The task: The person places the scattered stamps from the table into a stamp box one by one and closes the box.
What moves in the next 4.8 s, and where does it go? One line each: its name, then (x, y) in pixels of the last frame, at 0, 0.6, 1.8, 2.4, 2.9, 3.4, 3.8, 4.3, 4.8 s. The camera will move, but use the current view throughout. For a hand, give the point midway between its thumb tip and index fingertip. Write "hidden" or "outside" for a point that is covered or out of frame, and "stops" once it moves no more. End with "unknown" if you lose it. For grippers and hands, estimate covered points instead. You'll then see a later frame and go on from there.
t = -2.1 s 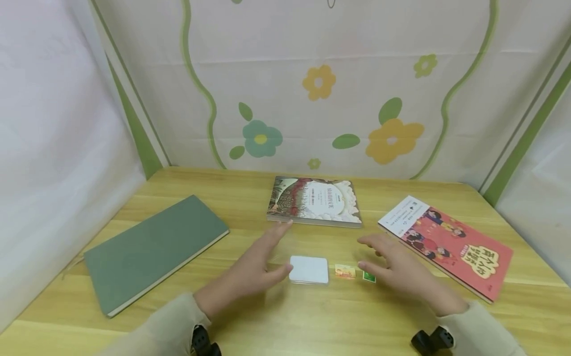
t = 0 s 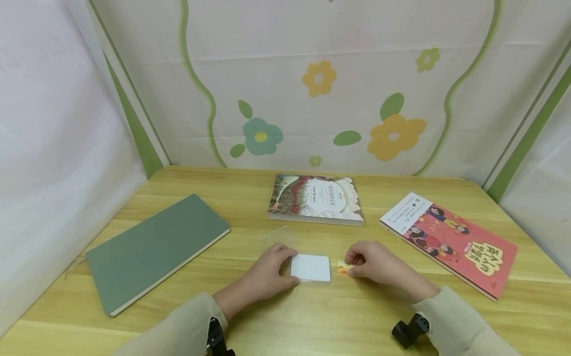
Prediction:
orange and yellow stamp: (344, 269) (345, 268) (338, 264) (315, 263) (305, 264) stops
right hand: (348, 271) (350, 270) (341, 259) (319, 259) (308, 261) (305, 262) (305, 264) (306, 263) (320, 254)

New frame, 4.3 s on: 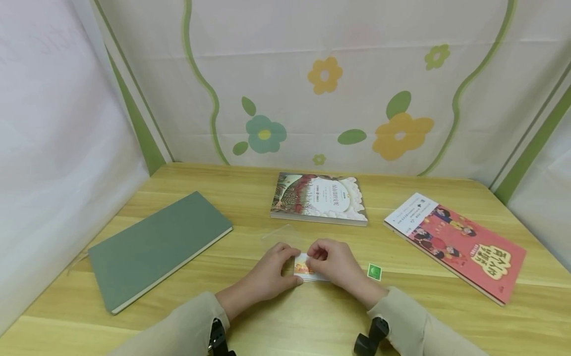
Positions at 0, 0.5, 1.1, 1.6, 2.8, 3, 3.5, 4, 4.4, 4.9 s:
green stamp: (375, 272) (375, 272) (375, 272) (375, 272) (373, 272) (373, 271) (369, 269) (350, 263) (333, 264) (324, 267)
right hand: (309, 263) (323, 254) (351, 257) (371, 265) (372, 271) (372, 271) (370, 266) (350, 258) (333, 259) (322, 264)

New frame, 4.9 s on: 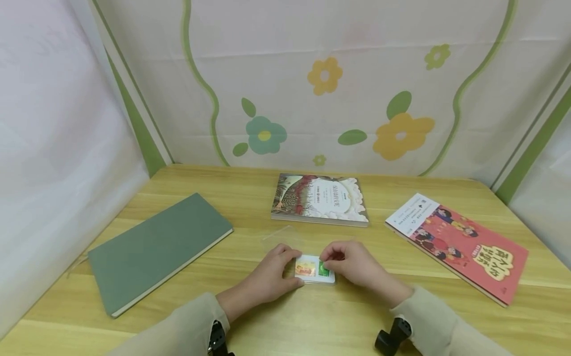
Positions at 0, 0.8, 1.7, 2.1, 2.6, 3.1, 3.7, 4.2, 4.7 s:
clear plastic box lid: (283, 238) (283, 238) (283, 238) (283, 238) (283, 242) (282, 242) (299, 247) (310, 264) (314, 267)
left hand: (303, 270) (303, 270) (272, 239) (273, 246) (274, 246) (276, 246) (285, 247) (295, 260) (301, 266)
right hand: (324, 266) (323, 265) (303, 234) (291, 236) (291, 239) (294, 238) (310, 247) (322, 266) (326, 271)

